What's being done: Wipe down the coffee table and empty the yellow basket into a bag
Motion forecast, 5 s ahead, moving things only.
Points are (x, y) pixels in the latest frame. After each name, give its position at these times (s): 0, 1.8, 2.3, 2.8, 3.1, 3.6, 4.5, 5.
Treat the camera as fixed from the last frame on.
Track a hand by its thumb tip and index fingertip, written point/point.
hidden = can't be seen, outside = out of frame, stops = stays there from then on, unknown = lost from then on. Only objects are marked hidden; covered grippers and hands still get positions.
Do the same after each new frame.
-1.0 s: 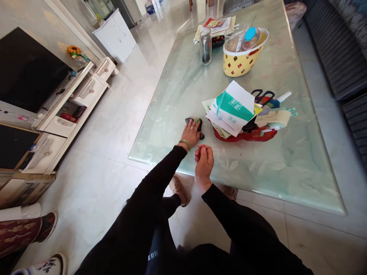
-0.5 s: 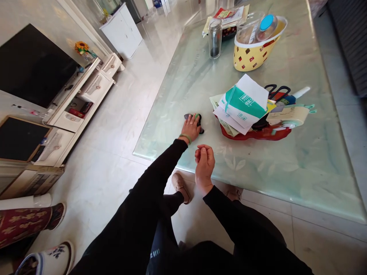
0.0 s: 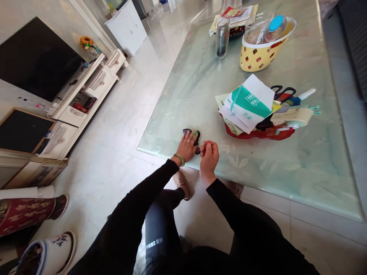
dark cleaning cloth with green patch: (192, 139) (195, 142) (194, 117) (185, 139) (180, 119) (176, 143) (175, 147) (172, 117)
left hand: (196, 144)/(197, 133) (200, 149)/(201, 137) (201, 122)/(199, 111) (187, 145)/(189, 133) (184, 123)/(183, 114) (180, 148)/(180, 137) (180, 151)/(180, 140) (178, 121)/(176, 113)

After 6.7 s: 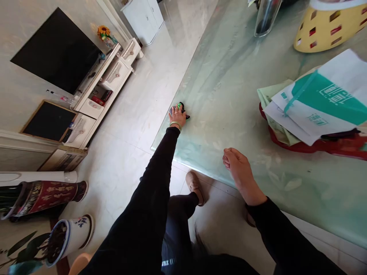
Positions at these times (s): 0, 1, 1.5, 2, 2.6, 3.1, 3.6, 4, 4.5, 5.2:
dark cleaning cloth with green patch: (179, 111) (176, 114) (174, 125) (165, 128) (160, 131) (161, 150) (159, 134) (161, 147) (157, 143) (174, 122)
left hand: (184, 113)/(181, 106) (181, 117)/(179, 110) (179, 129)/(177, 121) (169, 128)/(166, 121) (162, 129)/(159, 123) (166, 151)/(161, 143) (161, 135)/(156, 129) (165, 149)/(160, 141) (159, 142)/(153, 137) (178, 122)/(173, 116)
right hand: (222, 149)/(231, 161) (211, 151)/(220, 163) (209, 153)/(219, 164) (209, 151)/(219, 162) (217, 150)/(224, 161) (216, 152)/(224, 162) (221, 150)/(230, 162) (213, 155)/(224, 167) (215, 152)/(225, 165) (219, 150)/(228, 164)

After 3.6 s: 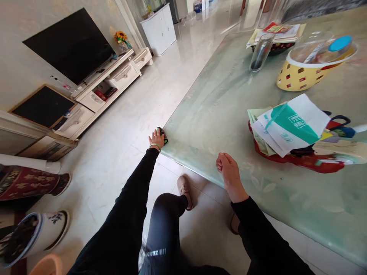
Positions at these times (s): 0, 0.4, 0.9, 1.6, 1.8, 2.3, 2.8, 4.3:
dark cleaning cloth with green patch: (161, 135) (160, 147) (158, 142) (176, 126) (176, 124) (195, 140) (198, 125) (194, 145)
left hand: (162, 135)/(158, 130) (164, 149)/(160, 142) (160, 142)/(154, 137) (180, 127)/(176, 121) (181, 125)/(176, 119) (200, 146)/(199, 135) (203, 131)/(201, 122) (199, 152)/(196, 148)
right hand: (216, 152)/(222, 164) (209, 155)/(216, 167) (211, 153)/(217, 165) (214, 152)/(220, 165) (215, 150)/(221, 163) (216, 151)/(221, 163) (222, 148)/(226, 159) (195, 146)/(196, 148)

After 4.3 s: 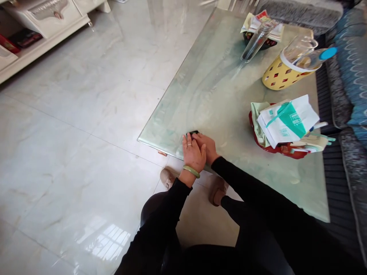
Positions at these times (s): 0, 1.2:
dark cleaning cloth with green patch: (194, 136) (215, 112)
left hand: (202, 145)/(196, 140) (199, 152)/(197, 141)
right hand: (193, 138)/(194, 139) (214, 112)/(215, 113)

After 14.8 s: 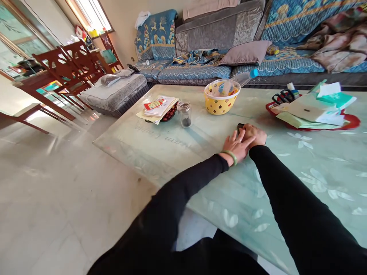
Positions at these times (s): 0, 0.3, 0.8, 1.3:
dark cleaning cloth with green patch: (241, 128) (242, 150) (219, 152) (210, 125)
left hand: (246, 151)/(253, 141) (174, 169)/(175, 159) (172, 173)/(173, 160) (173, 172)/(171, 159)
right hand: (240, 130)/(243, 130) (239, 150)/(243, 153) (216, 153)/(220, 156) (207, 125)/(211, 126)

